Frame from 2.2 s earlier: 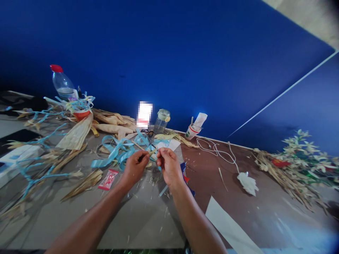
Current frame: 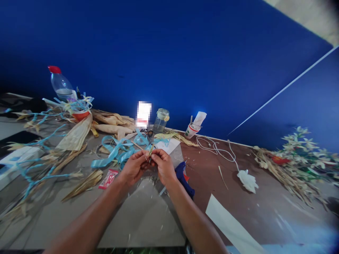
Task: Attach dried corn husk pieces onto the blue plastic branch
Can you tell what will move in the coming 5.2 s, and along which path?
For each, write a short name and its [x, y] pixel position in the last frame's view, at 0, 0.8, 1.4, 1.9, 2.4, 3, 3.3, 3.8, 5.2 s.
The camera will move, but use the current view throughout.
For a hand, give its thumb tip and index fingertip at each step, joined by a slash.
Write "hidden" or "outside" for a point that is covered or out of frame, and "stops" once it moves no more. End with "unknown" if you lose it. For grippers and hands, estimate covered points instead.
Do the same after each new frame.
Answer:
small dried corn husk flower: [149, 153] [151, 151] [153, 155] [155, 157] stops
left hand: [152, 154]/[149, 157] [153, 157]/[150, 159] [152, 158]/[152, 161] [152, 160]/[153, 162] [153, 159]/[152, 161] [157, 161]/[154, 158] stops

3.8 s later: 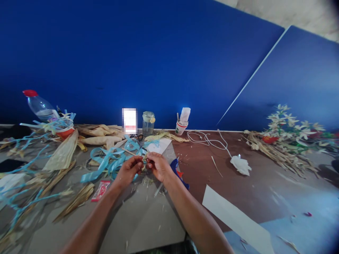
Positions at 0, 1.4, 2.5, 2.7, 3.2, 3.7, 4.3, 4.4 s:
small dried corn husk flower: [144, 160] [142, 161] [139, 161] [139, 160] [135, 154] [136, 155] [139, 159] [140, 159]
left hand: [143, 163]/[143, 160] [143, 164]/[141, 166] [139, 164]/[136, 165] [139, 162]/[136, 164] [134, 159]/[131, 161] [134, 160]/[131, 162] [139, 163]/[136, 165] [139, 163]/[137, 165]
right hand: [147, 155]/[149, 158] [145, 159]/[147, 160] [154, 147]/[154, 155] [156, 145]/[152, 151] [152, 155]/[154, 158] [150, 160]/[150, 162] [140, 162]/[142, 162] [141, 163]/[142, 162]

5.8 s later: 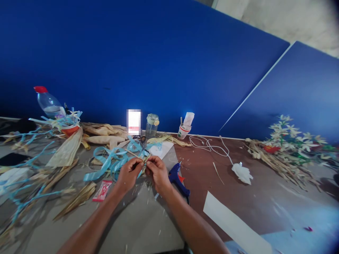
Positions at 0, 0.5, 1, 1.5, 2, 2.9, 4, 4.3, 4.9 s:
small dried corn husk flower: [145, 161] [145, 160] [146, 162] [147, 162] [147, 162] [148, 162] [148, 160] [138, 153] [128, 148]
left hand: [144, 163]/[144, 167] [143, 164]/[142, 166] [145, 165]/[144, 168] [145, 166]/[144, 170] [147, 165]/[146, 168] [147, 166]/[148, 167] [147, 165]/[146, 163] [137, 158]/[135, 155] [128, 154]/[126, 152]
right hand: [148, 162]/[149, 161] [150, 162]/[146, 160] [151, 163]/[146, 163] [151, 161]/[149, 165] [151, 160]/[150, 164] [151, 157]/[150, 163] [154, 154]/[150, 160] [153, 154]/[152, 154] [131, 154]/[132, 145]

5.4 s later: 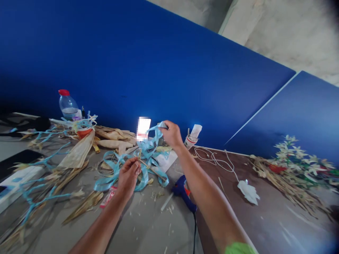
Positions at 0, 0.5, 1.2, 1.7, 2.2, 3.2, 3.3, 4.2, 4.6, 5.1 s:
small dried corn husk flower: [139, 156] [137, 154] [137, 155] [139, 155] [136, 156] [144, 156] [145, 157] [147, 159] stops
tangled light blue ribbon bundle: [153, 140] [143, 154] [164, 127] outside outside hidden hidden hidden hidden hidden
left hand: [141, 161]/[138, 160] [138, 161]/[135, 159] [139, 161]/[136, 159] [141, 162]/[138, 160] [138, 161]/[136, 160] [145, 163]/[142, 161] [145, 164]/[143, 161] [149, 166]/[147, 163] [146, 164]/[143, 163] [149, 166]/[145, 164]
right hand: [159, 128]/[160, 129] [150, 155]/[147, 155] [165, 128]/[162, 128] [132, 230]/[132, 229] outside [152, 181]/[146, 182] [155, 169]/[149, 168] [147, 163]/[147, 162] [160, 168]/[158, 167] [185, 203]/[186, 188]

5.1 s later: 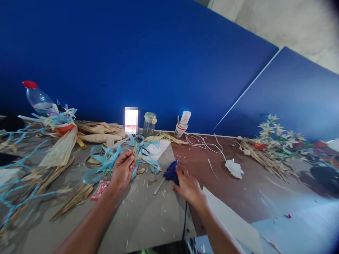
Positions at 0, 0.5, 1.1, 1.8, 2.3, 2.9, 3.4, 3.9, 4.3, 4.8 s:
blue hot glue gun: [173, 172] [177, 163] [148, 163] [147, 165] [147, 167] [148, 166] [148, 167] [148, 169] [153, 169] [169, 173]
right hand: [176, 186]/[177, 172] [178, 172]/[178, 164] [147, 175]/[149, 172] [143, 178]/[149, 176] [142, 179]/[147, 176] [142, 178]/[148, 177] [142, 178]/[149, 177] [142, 183]/[147, 177] [156, 179]/[157, 174] [173, 173]/[173, 171]

